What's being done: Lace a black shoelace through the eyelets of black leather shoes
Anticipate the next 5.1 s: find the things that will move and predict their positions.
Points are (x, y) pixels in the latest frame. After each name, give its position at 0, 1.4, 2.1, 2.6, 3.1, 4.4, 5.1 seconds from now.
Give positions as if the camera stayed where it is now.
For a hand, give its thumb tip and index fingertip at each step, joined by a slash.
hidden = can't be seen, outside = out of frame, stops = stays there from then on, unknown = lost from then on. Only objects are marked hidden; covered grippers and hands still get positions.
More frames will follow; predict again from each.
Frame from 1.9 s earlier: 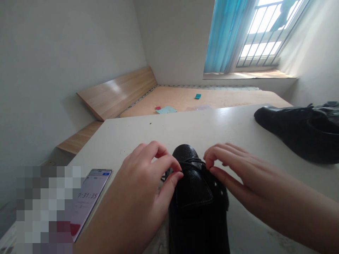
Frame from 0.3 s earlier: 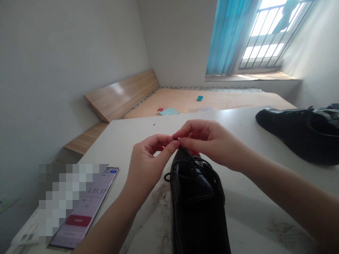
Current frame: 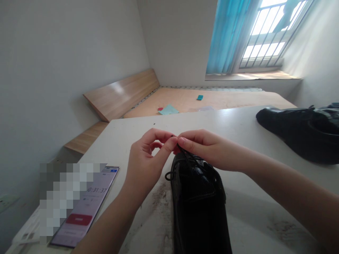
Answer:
black shoelace: (188, 155) (207, 160) (201, 161) (206, 137) (199, 139) (196, 166) (202, 165)
left hand: (178, 139)/(176, 141) (198, 159)/(206, 166) unknown
right hand: (172, 144)/(177, 155) (195, 149)/(211, 161) (192, 174)/(225, 204) (198, 104)/(210, 116) (194, 115)/(196, 124) (221, 171)/(226, 179) (225, 183)/(226, 192)

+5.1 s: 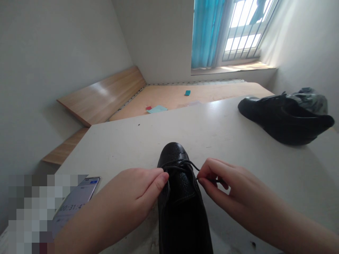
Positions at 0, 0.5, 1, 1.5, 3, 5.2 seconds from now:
black leather shoe: (182, 205) (181, 207) (180, 208) (181, 209) (167, 221) (186, 207)
black shoelace: (183, 164) (173, 168) (174, 171) (179, 170) (161, 165) hidden
left hand: (169, 177)/(163, 200) (162, 179)/(154, 200) (157, 187)/(164, 190) (162, 187)/(163, 198) (148, 147)/(149, 151) (169, 167)/(183, 169)
right hand: (206, 180)/(207, 189) (206, 183)/(181, 179) (206, 191)/(184, 184) (201, 189)/(198, 197) (134, 147)/(150, 162) unknown

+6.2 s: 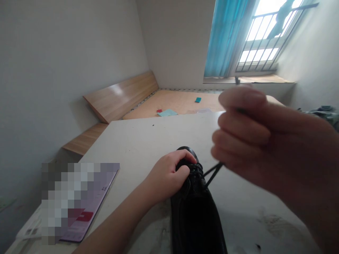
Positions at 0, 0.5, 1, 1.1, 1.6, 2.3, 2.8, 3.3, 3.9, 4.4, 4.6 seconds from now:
black shoelace: (211, 174) (211, 159) (205, 147) (205, 147) (196, 165) (190, 168) (189, 163) (191, 162) (196, 159) (196, 164) (196, 172)
left hand: (185, 168)/(197, 167) (190, 162)/(203, 165) (184, 144)/(192, 155) (184, 144)/(193, 155) (190, 144)/(189, 167) (186, 143)/(188, 151) (181, 146)/(193, 160) (180, 146)/(193, 153) (174, 151)/(190, 151) (172, 139)/(168, 166) (174, 150)/(164, 171)
right hand: (228, 82)/(216, 110) (225, 81)/(227, 113) (210, 95)/(202, 108) (214, 93)/(205, 104) (178, 142)/(170, 119) (189, 164)/(203, 173) (189, 158)/(194, 165) (189, 156)/(201, 157) (193, 152)/(190, 156) (202, 111)/(208, 133) (223, 146)/(233, 169)

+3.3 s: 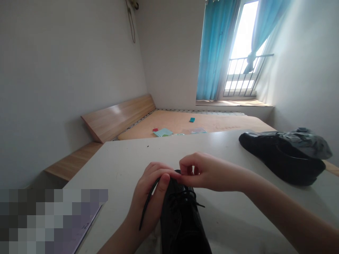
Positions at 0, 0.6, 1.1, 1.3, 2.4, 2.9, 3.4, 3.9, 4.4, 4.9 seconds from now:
black leather shoe: (182, 229) (182, 229) (182, 229) (182, 229) (184, 233) (191, 209) (177, 199) (181, 203) (182, 206) (182, 207)
black shoelace: (181, 190) (185, 187) (184, 193) (186, 202) (184, 193) (178, 170) (179, 167) (184, 166) (181, 163) (182, 163)
left hand: (169, 174)/(183, 180) (164, 179)/(179, 178) (162, 166)/(158, 195) (165, 177)/(155, 200) (175, 189)/(168, 208) (169, 166)/(169, 179) (168, 167)/(166, 179) (173, 164)/(179, 164) (181, 157)/(183, 164) (183, 162)/(178, 156)
right hand: (179, 184)/(191, 184) (182, 179)/(179, 184) (186, 143)/(194, 161) (207, 175)/(220, 198) (188, 187)/(197, 202) (184, 165)/(194, 178) (187, 162)/(192, 174) (192, 165)/(187, 168) (180, 162)/(180, 165) (184, 165)/(181, 166)

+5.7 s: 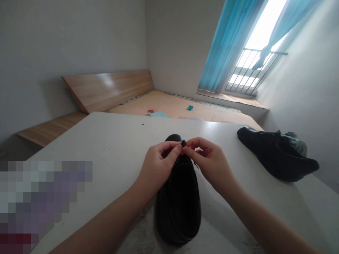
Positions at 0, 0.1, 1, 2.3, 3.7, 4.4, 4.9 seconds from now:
black shoelace: (184, 145) (183, 144) (182, 147) (188, 154) (183, 150) (189, 148) (187, 150)
left hand: (183, 145)/(186, 146) (183, 144)/(186, 148) (181, 148)/(189, 145) (182, 153)/(190, 150) (180, 152)/(182, 153) (178, 151)/(180, 153) (173, 150)/(169, 159)
right hand: (184, 149)/(185, 150) (184, 148)/(183, 149) (184, 149)/(183, 151) (182, 153)/(180, 154) (186, 150)/(185, 151) (195, 141)/(191, 149) (195, 146)/(198, 153)

